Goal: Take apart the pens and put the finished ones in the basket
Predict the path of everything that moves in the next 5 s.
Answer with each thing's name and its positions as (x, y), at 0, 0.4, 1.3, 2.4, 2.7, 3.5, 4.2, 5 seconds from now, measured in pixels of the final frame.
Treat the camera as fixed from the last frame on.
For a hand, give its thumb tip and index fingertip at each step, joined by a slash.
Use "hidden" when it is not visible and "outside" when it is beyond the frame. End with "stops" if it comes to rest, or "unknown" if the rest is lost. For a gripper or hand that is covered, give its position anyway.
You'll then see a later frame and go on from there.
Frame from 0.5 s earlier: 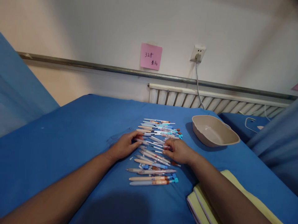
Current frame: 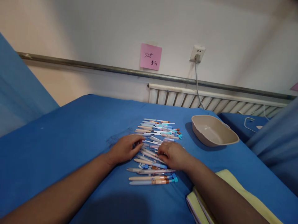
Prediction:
pink pen with cream grip: (152, 154) (152, 152) (153, 150) (148, 145) (146, 143) hidden hidden hidden
left hand: (142, 144)/(145, 141) (139, 137)/(140, 133) (149, 151)/(153, 143) (144, 146)/(149, 141) (146, 149)/(150, 143) (146, 149)/(150, 144) (148, 151)/(156, 148) (143, 141)/(148, 138)
right hand: (160, 156)/(159, 154) (162, 157)/(158, 155) (157, 152)/(156, 152) (167, 150)/(168, 151) (173, 150)/(173, 149) (165, 155)/(167, 154) (163, 152)/(163, 149) (161, 161)/(158, 160)

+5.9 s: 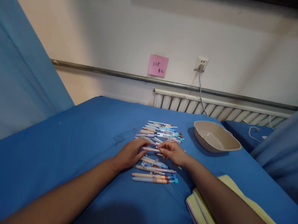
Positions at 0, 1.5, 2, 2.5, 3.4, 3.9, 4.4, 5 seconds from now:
pastel pen with pale grip: hidden hidden hidden hidden hidden (155, 161) (155, 161) (153, 152)
pink pen with pale blue grip: (152, 149) (154, 148) (153, 148) (148, 145) (142, 147) (140, 145) hidden hidden
left hand: (147, 151)/(151, 148) (148, 148)/(153, 142) (146, 145)/(151, 142) (145, 146)/(148, 145) (144, 149)/(144, 149) (136, 144)/(141, 142) (142, 148)/(147, 144) (145, 150)/(150, 146)
right hand: (158, 151)/(159, 150) (160, 152)/(159, 152) (161, 151)/(160, 152) (166, 149)/(165, 149) (172, 148)/(173, 149) (169, 151)/(170, 152) (162, 157)/(160, 154) (161, 157)/(158, 156)

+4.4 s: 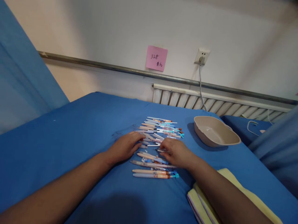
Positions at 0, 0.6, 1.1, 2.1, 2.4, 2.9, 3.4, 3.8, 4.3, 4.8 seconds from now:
blue pen with peach grip: (153, 158) (153, 158) (153, 158) (153, 158) (153, 158) (153, 158) (153, 158) (153, 158) (154, 156) (153, 149)
pastel pen with pale grip: (155, 157) (153, 148) (152, 149) (154, 147) (153, 146) (144, 138) (143, 137) hidden hidden hidden
left hand: (142, 145)/(146, 141) (145, 147)/(150, 143) (147, 147)/(152, 143) (146, 145)/(151, 142) (146, 148)/(151, 139) (140, 138)/(143, 136) (139, 138)/(142, 135) (142, 143)/(144, 141) (147, 152)/(150, 150) (149, 152)/(152, 147)
right hand: (162, 154)/(160, 150) (161, 154)/(158, 152) (159, 151)/(159, 152) (161, 150)/(161, 151) (162, 150)/(162, 151) (167, 148)/(168, 150) (172, 148)/(172, 149) (167, 155)/(167, 152) (162, 159)/(159, 156) (164, 152)/(160, 150)

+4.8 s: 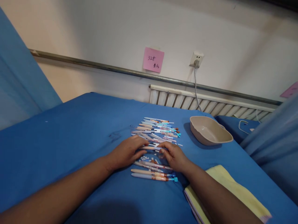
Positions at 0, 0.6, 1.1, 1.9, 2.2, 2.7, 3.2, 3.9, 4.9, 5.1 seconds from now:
pale pink printed pen: hidden hidden hidden (157, 166) (157, 166) (153, 165) (152, 157) (153, 155) (153, 154) (151, 153)
blue pen with peach grip: (152, 148) (153, 150) (153, 150) (143, 146) (140, 146) (140, 150) stops
left hand: (147, 151)/(150, 147) (148, 152)/(153, 143) (146, 149)/(150, 139) (140, 148)/(142, 147) (135, 145)/(137, 145) (138, 149)/(139, 149) (148, 157)/(150, 154) (148, 153)/(150, 152) (149, 158)/(154, 145) (146, 150)/(151, 146)
right hand: (162, 151)/(157, 150) (159, 152)/(158, 152) (160, 151)/(160, 152) (165, 150)/(165, 150) (165, 151)/(165, 151) (160, 162)/(157, 157) (157, 162)/(156, 160) (157, 159)/(158, 158) (159, 157)/(158, 157) (159, 156)/(159, 157)

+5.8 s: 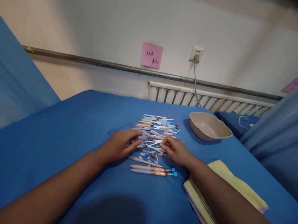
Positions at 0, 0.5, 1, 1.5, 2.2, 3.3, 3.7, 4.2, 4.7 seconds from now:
pink pen with gray grip: (147, 162) (147, 162) (147, 162) (147, 162) (151, 151) (152, 148) (152, 148) (140, 153) (137, 154)
left hand: (139, 143)/(142, 137) (133, 137)/(135, 133) (139, 146)/(140, 142) (140, 146)/(141, 144) (144, 152)/(145, 150) (145, 152)/(150, 140) (144, 148)/(149, 139) (140, 147)/(143, 146) (131, 142)/(134, 141)
right hand: (163, 147)/(163, 147) (162, 150)/(162, 150) (162, 153)/(161, 152) (156, 166)/(153, 163) (157, 153)/(154, 153) (159, 152)/(157, 152) (160, 151)/(158, 151) (164, 149)/(162, 149) (167, 149)/(167, 150)

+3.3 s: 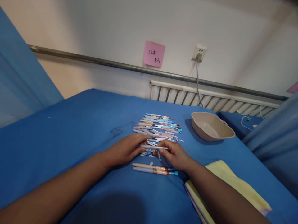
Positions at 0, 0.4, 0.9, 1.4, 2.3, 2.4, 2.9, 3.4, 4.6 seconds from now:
peach pen with orange printed barrel: (152, 167) (152, 167) (152, 167) (152, 167) (152, 167) (152, 167) (152, 167) (154, 152) (154, 150)
pink pen with gray grip: (154, 147) (153, 147) (141, 151) (138, 153) hidden hidden hidden hidden hidden
left hand: (146, 150)/(152, 139) (145, 147)/(150, 138) (142, 145)/(144, 144) (133, 140)/(136, 139) (146, 150)/(147, 150) (146, 150)/(147, 150) (145, 148)/(147, 147) (149, 156)/(151, 151) (148, 151)/(151, 145)
right hand: (161, 150)/(158, 151) (161, 150)/(159, 150) (165, 148)/(164, 148) (168, 148)/(168, 148) (174, 149)/(174, 150) (173, 151)/(172, 150) (157, 173)/(155, 168) (160, 154)/(160, 157) (162, 152)/(163, 155)

